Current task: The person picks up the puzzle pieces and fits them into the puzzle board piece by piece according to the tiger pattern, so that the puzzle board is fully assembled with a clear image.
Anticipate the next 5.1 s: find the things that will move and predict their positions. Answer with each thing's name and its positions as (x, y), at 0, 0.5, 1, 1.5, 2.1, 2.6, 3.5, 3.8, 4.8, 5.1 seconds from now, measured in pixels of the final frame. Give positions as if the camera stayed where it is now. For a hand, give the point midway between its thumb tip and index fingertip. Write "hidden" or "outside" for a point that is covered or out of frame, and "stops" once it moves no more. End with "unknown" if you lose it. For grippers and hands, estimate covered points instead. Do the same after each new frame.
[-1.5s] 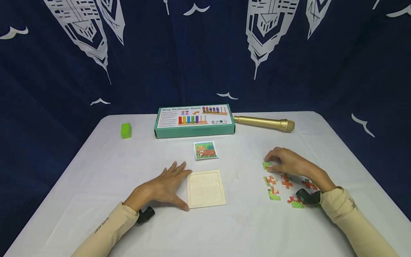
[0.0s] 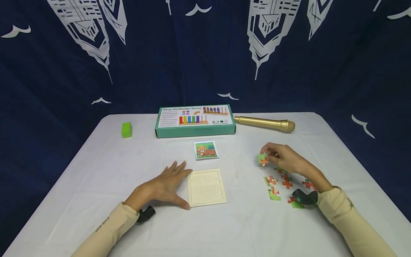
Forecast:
green and orange corner puzzle piece: (263, 159) (253, 157) (240, 158) (225, 162) (208, 169) (201, 173) (198, 177) stops
right hand: (268, 157) (259, 154) (247, 155) (232, 159) (215, 167) (209, 170) (206, 173) stops

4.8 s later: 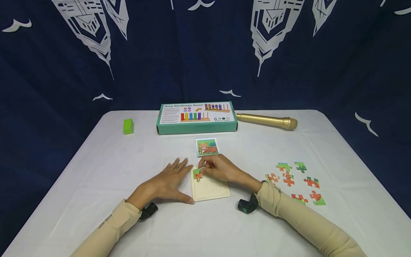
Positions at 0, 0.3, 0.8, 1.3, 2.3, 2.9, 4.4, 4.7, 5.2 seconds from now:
right hand: (205, 170) (205, 170) (206, 171) (207, 171) (206, 174) (233, 159) (289, 168) stops

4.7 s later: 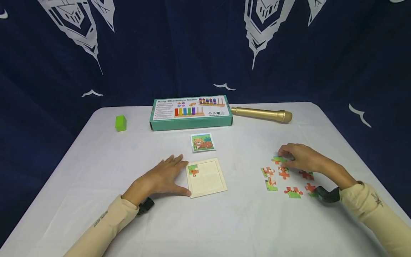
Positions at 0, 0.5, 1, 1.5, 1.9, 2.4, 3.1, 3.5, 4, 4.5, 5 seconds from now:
green and orange edge puzzle piece: (279, 160) (279, 160) (277, 155) (271, 151) (262, 149) (245, 151) (227, 156) (220, 159) (215, 161) (211, 162) (209, 166)
right hand: (284, 162) (283, 162) (283, 156) (278, 152) (268, 149) (253, 151) (237, 155) (231, 157) (225, 159) (221, 161) (218, 163)

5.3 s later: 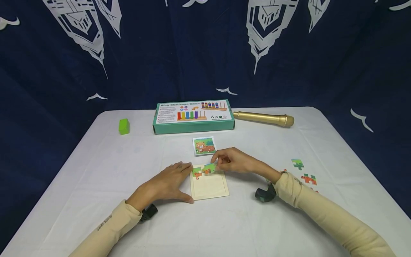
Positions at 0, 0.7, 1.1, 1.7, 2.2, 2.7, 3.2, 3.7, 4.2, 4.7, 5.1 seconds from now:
right hand: (219, 167) (216, 168) (215, 170) (216, 170) (216, 170) (215, 169) (216, 169) (216, 169) (215, 170) (231, 166) (256, 163)

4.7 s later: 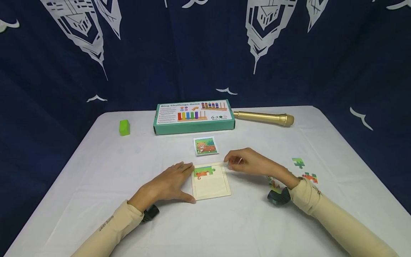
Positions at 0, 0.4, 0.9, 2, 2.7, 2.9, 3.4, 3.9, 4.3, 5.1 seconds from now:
green leafy corner puzzle piece: (298, 162) (298, 162) (298, 162) (298, 162) (298, 161) (298, 160) (295, 157) (288, 150) (274, 151) (248, 155)
right hand: (232, 166) (257, 162) (278, 158) (302, 162) (302, 163) (302, 162) (301, 159) (294, 151) (280, 152) (255, 156)

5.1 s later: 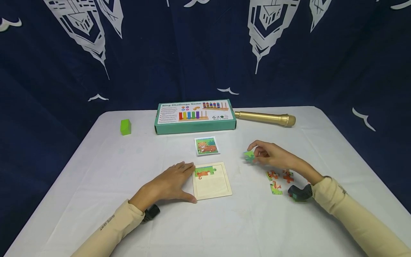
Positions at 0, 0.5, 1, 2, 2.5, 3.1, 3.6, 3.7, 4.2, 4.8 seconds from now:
green leafy corner puzzle piece: (249, 156) (239, 160) (232, 162) (222, 166) (219, 168) stops
right hand: (256, 156) (247, 160) (239, 162) (229, 166) (225, 168) (224, 169) stops

